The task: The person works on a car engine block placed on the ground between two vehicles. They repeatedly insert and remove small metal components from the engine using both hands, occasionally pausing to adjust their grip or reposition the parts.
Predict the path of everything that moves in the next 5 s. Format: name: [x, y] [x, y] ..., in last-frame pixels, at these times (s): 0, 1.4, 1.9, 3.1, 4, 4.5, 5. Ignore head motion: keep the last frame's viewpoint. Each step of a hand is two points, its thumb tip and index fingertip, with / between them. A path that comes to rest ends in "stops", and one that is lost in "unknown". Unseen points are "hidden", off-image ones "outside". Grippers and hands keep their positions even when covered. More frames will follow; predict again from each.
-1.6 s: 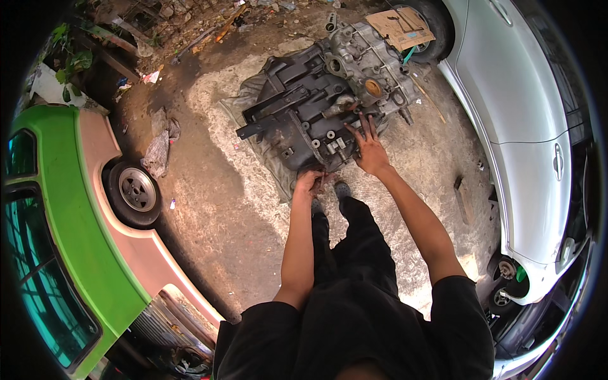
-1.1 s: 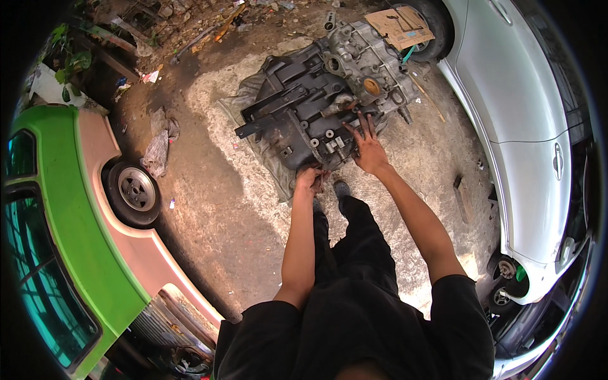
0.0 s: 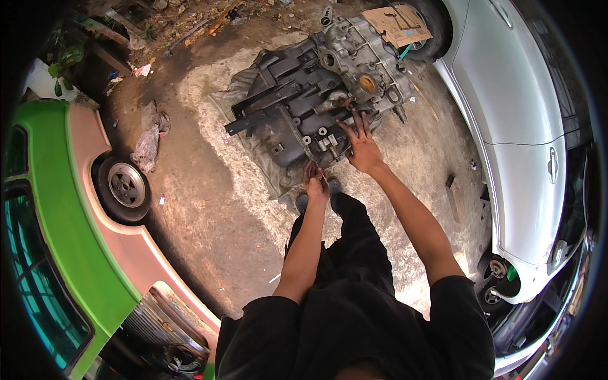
small metal wrench: [322, 177] [301, 174] [301, 166] [306, 172] [321, 177] [303, 174] [300, 165]
left hand: [323, 170]/[311, 161] [303, 162]/[303, 163] [298, 156]/[299, 161] [307, 162]/[306, 164] [320, 172]/[311, 163] [304, 161]/[305, 160] [297, 157]/[302, 160]

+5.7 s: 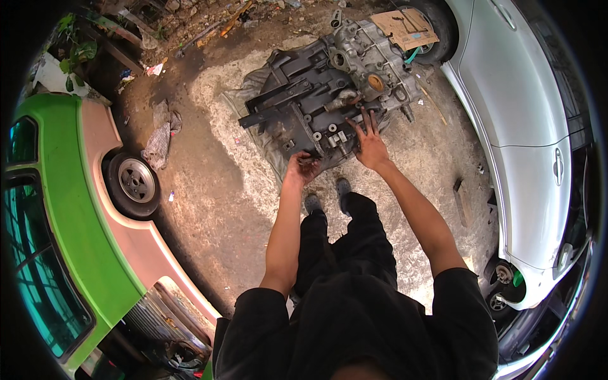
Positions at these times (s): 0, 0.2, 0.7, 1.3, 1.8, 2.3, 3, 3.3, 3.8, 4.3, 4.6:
small metal wrench: [310, 161] [310, 161] [312, 166] [327, 173] [329, 174] [325, 177] [319, 175] [314, 175] [311, 173] [312, 171] [310, 166]
left hand: [305, 152]/[312, 157] [304, 153]/[311, 156] [309, 158]/[313, 161] [327, 173]/[322, 162] [327, 173]/[319, 166] [321, 169]/[318, 162] [320, 161]/[323, 160] [315, 159]/[320, 162] [310, 161]/[316, 165] [311, 160]/[314, 163] [305, 155]/[310, 159]

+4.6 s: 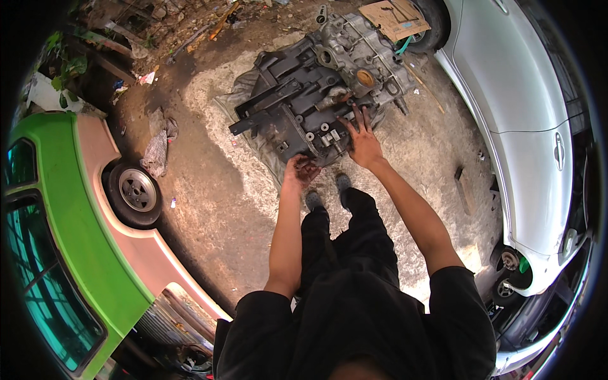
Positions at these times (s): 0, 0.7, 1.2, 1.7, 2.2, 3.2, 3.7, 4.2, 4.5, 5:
small metal wrench: [307, 165] [303, 163] [302, 162] [302, 164] [304, 166] [311, 169] [321, 175] stops
left hand: [300, 155]/[306, 158] [295, 152]/[312, 157] [290, 149]/[316, 157] [290, 153]/[316, 160] [297, 158]/[316, 160] [310, 161]/[312, 165] [320, 164]/[320, 160] [323, 163]/[314, 161] [321, 163]/[313, 161] [318, 163]/[313, 161]
right hand: [352, 145]/[339, 115] [353, 144]/[339, 115] [353, 145]/[339, 116] [352, 146]/[339, 117] [352, 145]/[339, 116] [352, 146]/[340, 117] [356, 141]/[347, 115] [352, 157]/[351, 144] [339, 155]/[343, 151] [336, 159]/[342, 155]

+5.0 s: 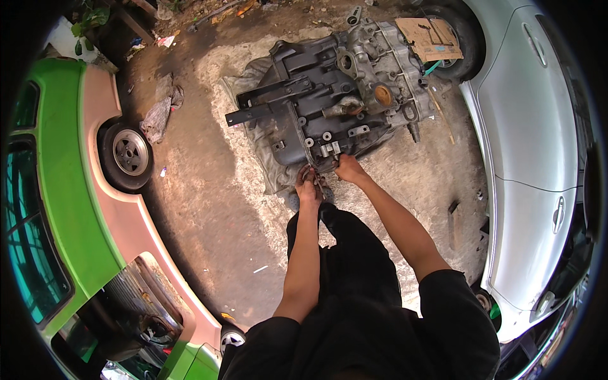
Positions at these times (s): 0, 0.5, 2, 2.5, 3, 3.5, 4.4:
small metal wrench: [316, 179] [306, 181] [323, 182] [322, 181] [313, 186] [302, 180] [305, 184]
left hand: [313, 168]/[309, 164] [306, 165]/[308, 166] [318, 168]/[312, 163] [316, 169]/[313, 165] [311, 173]/[310, 164] [298, 165]/[308, 167] [305, 167]/[316, 169]

